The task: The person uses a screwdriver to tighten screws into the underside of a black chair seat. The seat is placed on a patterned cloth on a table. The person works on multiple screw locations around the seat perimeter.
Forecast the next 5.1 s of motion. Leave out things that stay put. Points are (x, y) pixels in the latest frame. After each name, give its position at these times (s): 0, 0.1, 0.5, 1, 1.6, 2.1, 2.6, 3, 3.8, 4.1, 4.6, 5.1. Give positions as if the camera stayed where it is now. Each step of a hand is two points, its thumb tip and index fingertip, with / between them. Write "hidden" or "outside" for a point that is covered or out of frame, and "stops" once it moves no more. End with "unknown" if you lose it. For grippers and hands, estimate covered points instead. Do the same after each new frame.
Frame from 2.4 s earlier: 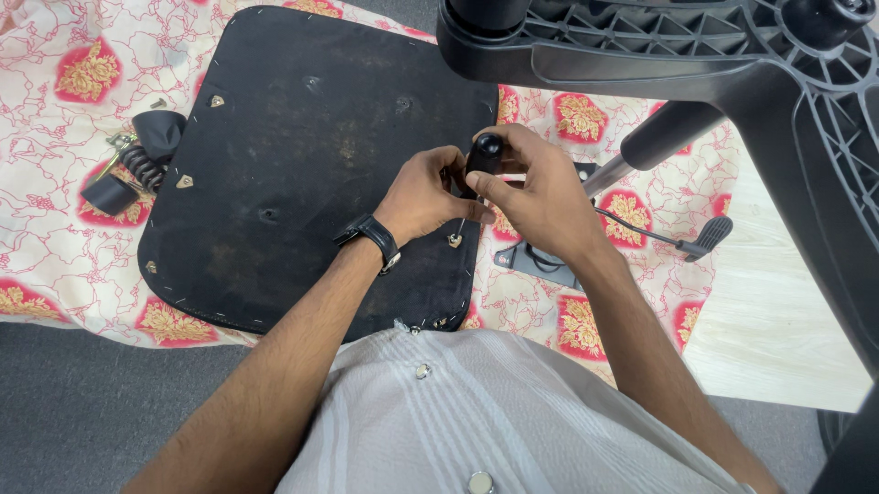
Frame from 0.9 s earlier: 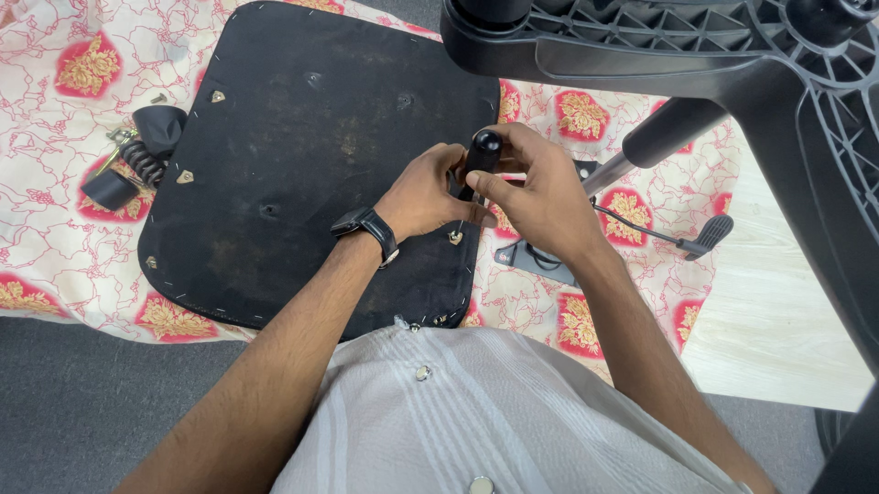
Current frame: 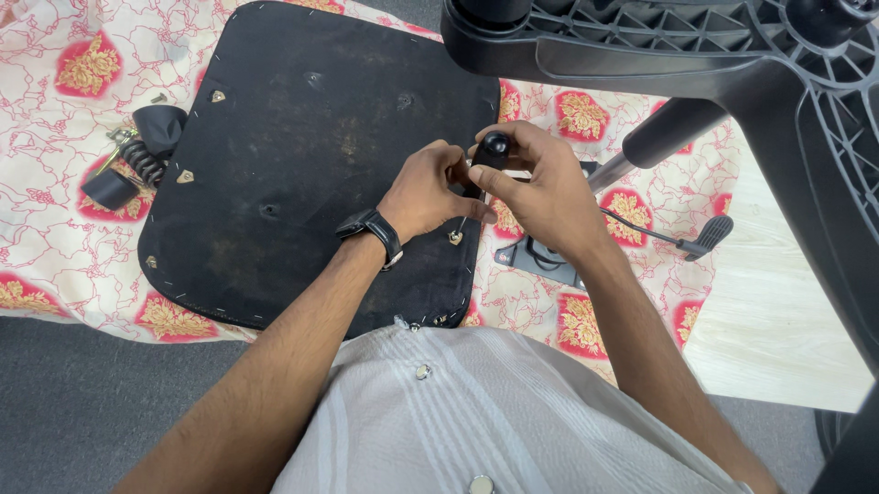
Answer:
left hand: (494, 220)/(460, 188) (497, 226)/(463, 186) (492, 229)/(459, 192) (496, 221)/(459, 186) (494, 227)/(465, 192) (500, 219)/(472, 191) (496, 208)/(467, 189) (502, 213)/(465, 186) (496, 222)/(470, 192) (491, 215)/(479, 195) stops

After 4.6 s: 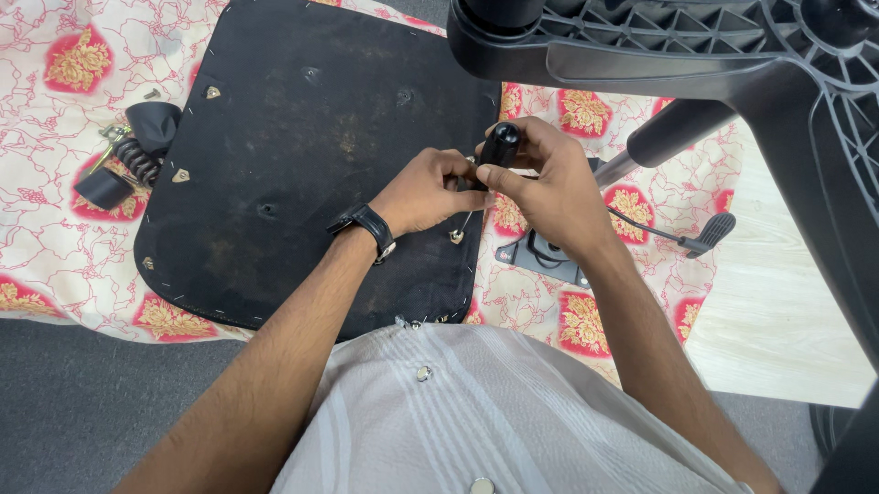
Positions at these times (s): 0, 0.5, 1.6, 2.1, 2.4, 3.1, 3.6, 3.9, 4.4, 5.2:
black-handled screwdriver: (488, 167) (486, 167) (486, 183) (508, 167) (499, 162) (507, 112) (506, 109) (505, 107) (503, 108) (488, 106)
small metal screw: (457, 235) (453, 233) (449, 237) (452, 219) (446, 206) hidden hidden hidden hidden hidden
left hand: (496, 206)/(472, 198) (496, 210)/(478, 195) (448, 258)/(446, 218) (451, 237)/(434, 223) (453, 213)/(448, 211) (433, 200)/(434, 207) (435, 206)/(436, 215) stops
right hand: (482, 172)/(489, 140) (482, 171)/(489, 140) (490, 171)/(493, 142) (527, 145)/(537, 122) (520, 138)/(531, 119) (522, 84)/(535, 73) (522, 78)/(540, 64) (517, 78)/(532, 66) (503, 47)/(516, 47) (477, 63)/(499, 56)

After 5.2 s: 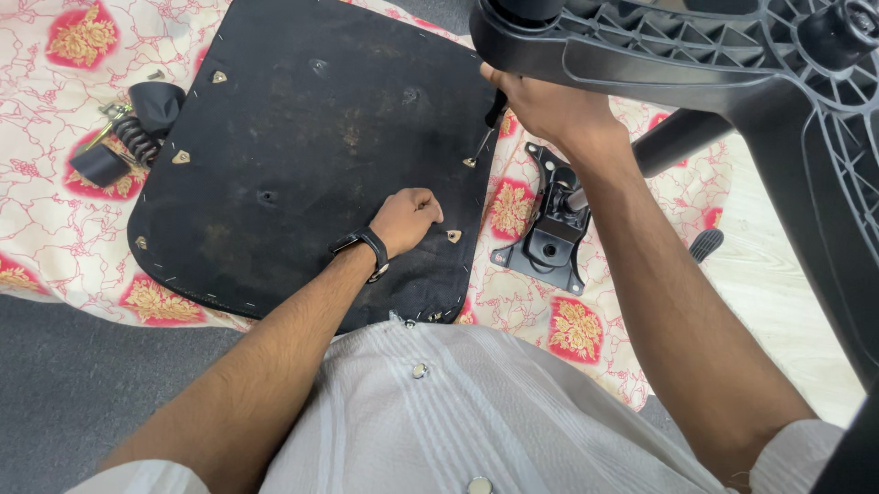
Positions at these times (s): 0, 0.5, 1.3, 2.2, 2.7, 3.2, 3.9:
left hand: (434, 209)/(435, 221) (427, 201)/(428, 221) (435, 212)/(433, 220) (506, 126)/(506, 100) (509, 124)/(507, 109) (507, 125)/(502, 111) (510, 130)/(495, 114)
right hand: (486, 70)/(507, 64) (509, 83)/(517, 98) (536, 85)/(540, 72) (528, 95)/(533, 92) (513, 78)/(521, 69) (519, 83)/(520, 76) (510, 90)/(516, 95)

